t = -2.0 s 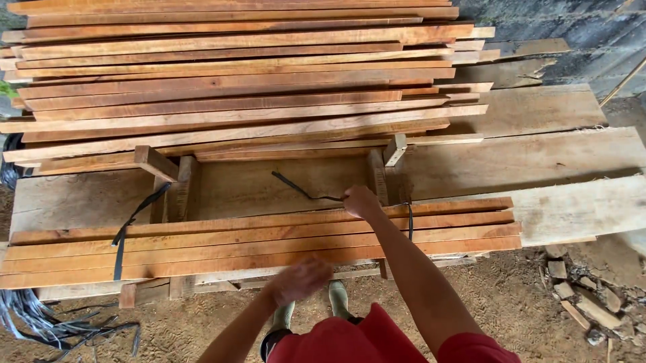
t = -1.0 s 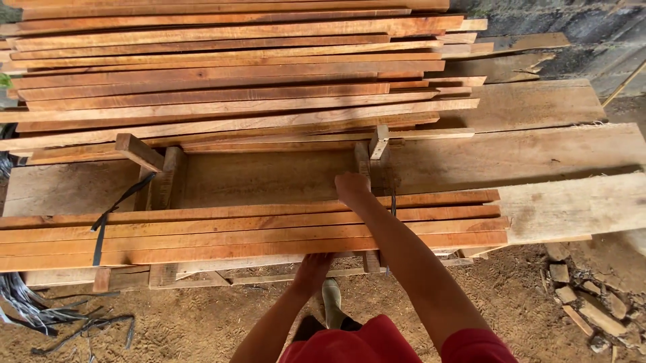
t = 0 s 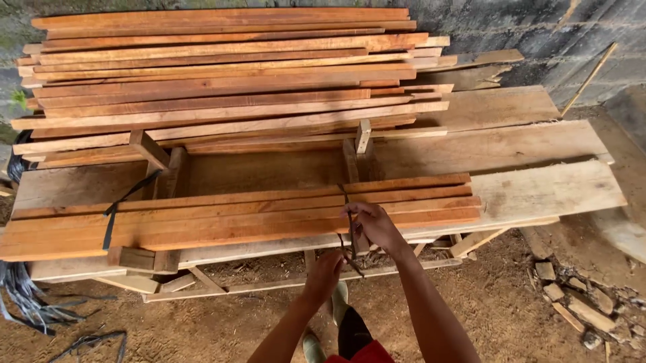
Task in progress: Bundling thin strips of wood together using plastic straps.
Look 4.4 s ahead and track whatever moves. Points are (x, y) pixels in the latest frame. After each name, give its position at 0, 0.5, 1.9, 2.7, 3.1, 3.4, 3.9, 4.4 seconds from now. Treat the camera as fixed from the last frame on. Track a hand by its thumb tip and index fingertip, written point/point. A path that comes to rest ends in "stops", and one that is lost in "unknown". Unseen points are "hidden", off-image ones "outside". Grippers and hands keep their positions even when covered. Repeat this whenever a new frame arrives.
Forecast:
black plastic strap: (349, 220) (339, 200) (335, 199) (332, 195) (341, 195) (338, 193) (341, 203) (341, 198)
left hand: (343, 260)/(345, 260) (341, 195)/(346, 191) (336, 177)/(340, 182) (334, 164)/(337, 172) (326, 177)/(329, 191) (326, 171)/(333, 174) (335, 173)/(344, 182) (337, 185)/(343, 200)
right hand: (360, 215)/(346, 208) (346, 177)/(344, 176) (340, 165)/(337, 167) (347, 175)/(341, 169) (358, 163)/(357, 165) (354, 156)/(340, 159) (341, 161)/(340, 166) (327, 160)/(330, 171)

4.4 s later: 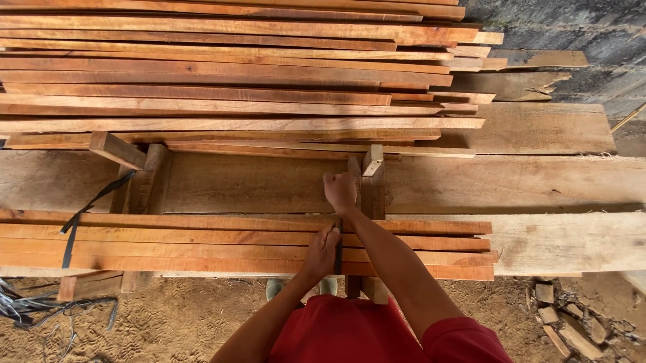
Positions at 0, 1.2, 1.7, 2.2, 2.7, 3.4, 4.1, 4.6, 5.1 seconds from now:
left hand: (335, 225)/(340, 245) (331, 241)/(337, 228) (330, 215)/(338, 225) (332, 220)/(337, 228) (326, 212)/(332, 225) (330, 216)/(336, 223) (325, 197)/(325, 211) (321, 196)/(330, 198) (330, 215)/(325, 222)
right hand: (330, 176)/(331, 191) (334, 190)/(328, 197) (346, 179)/(352, 184) (316, 190)/(324, 202) (320, 187)/(327, 198) (316, 190)/(324, 194) (352, 204)/(355, 231) (331, 227)/(335, 231) (338, 224)/(346, 236)

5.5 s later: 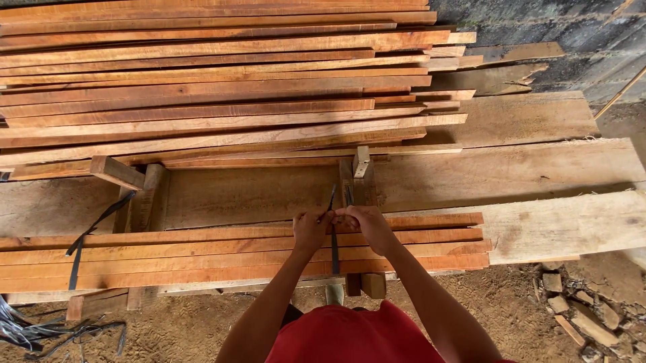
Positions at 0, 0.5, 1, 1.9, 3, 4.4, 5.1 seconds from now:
left hand: (335, 213)/(331, 220) (335, 221)/(331, 217) (334, 218)/(332, 214) (332, 223)/(324, 215) (330, 221)/(317, 215) (329, 218)/(328, 220) (335, 221)/(328, 220)
right hand: (351, 208)/(341, 208) (323, 189)/(319, 204) (337, 227)/(335, 213) (338, 221)/(331, 216) (337, 218)/(341, 219) (338, 217)/(340, 217) (335, 216)/(339, 211)

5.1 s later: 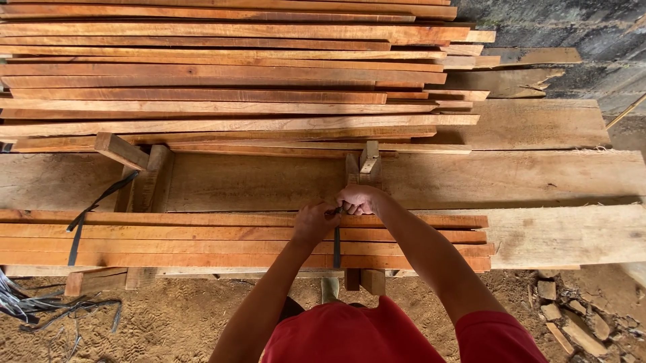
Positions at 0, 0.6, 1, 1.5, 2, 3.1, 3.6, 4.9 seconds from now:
left hand: (339, 213)/(332, 211) (342, 209)/(337, 209) (335, 207)/(332, 207) (331, 207)/(324, 213) (337, 211)/(331, 211) (345, 220)/(328, 222) (341, 220)/(334, 227) (216, 265)/(221, 238)
right hand: (340, 208)/(343, 203) (342, 206)/(343, 210) (342, 207)/(342, 213) (339, 199)/(346, 201) (338, 196)/(342, 202) (329, 179)/(324, 187) (325, 183)/(330, 194) (252, 231)/(264, 212)

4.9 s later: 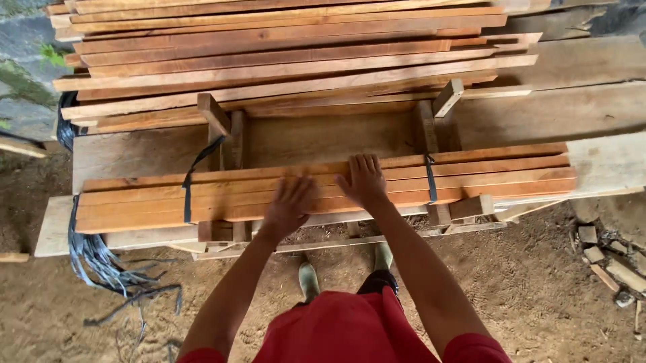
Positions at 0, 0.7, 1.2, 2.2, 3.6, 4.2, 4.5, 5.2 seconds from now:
bundle of orange wood strips: (323, 190) (304, 188) (313, 181) (312, 151) (311, 126) (304, 125) (311, 120) (320, 122)
black plastic strap: (430, 175) (430, 175) (425, 160) (430, 138) (430, 114) (423, 108) (426, 108) (413, 117)
left hand: (307, 213)/(316, 184) (260, 218)/(269, 183) (257, 213)/(269, 170) (290, 172)/(281, 145) (325, 146)/(315, 117) (319, 141)/(308, 113) (328, 142)/(309, 114) (391, 139)/(380, 108)
right hand: (339, 178)/(350, 160) (385, 207)/(376, 172) (394, 203)/(377, 161) (368, 165)/(371, 133) (336, 144)/(346, 117) (332, 140)/(339, 110) (336, 139)/(340, 110) (481, 126)/(479, 79)

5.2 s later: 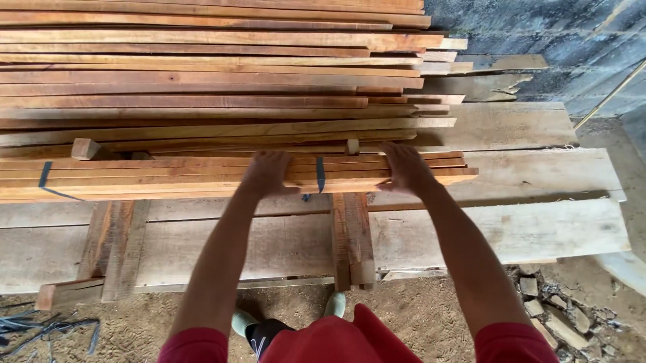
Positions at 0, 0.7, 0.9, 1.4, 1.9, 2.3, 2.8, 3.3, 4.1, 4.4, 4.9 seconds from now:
bundle of orange wood strips: (202, 176) (203, 175) (205, 176) (204, 175) (214, 182) (225, 175) stops
left hand: (296, 193)/(288, 160) (322, 192)/(309, 162) (323, 191)/(310, 162) (322, 191)/(310, 161) (319, 197)/(320, 156) (211, 196)/(206, 160) (189, 198)/(174, 164) (189, 197)/(175, 163) (185, 194)/(175, 161) (182, 195)/(171, 159) (189, 197)/(174, 162)
right hand: (382, 190)/(378, 144) (391, 191)/(395, 163) (396, 190)/(396, 153) (399, 192)/(399, 155) (358, 202)/(344, 158) (257, 197)/(269, 159) (258, 195)/(268, 165) (251, 192)/(266, 162) (252, 191)/(267, 161) (252, 191)/(268, 160) (259, 190)/(272, 158)

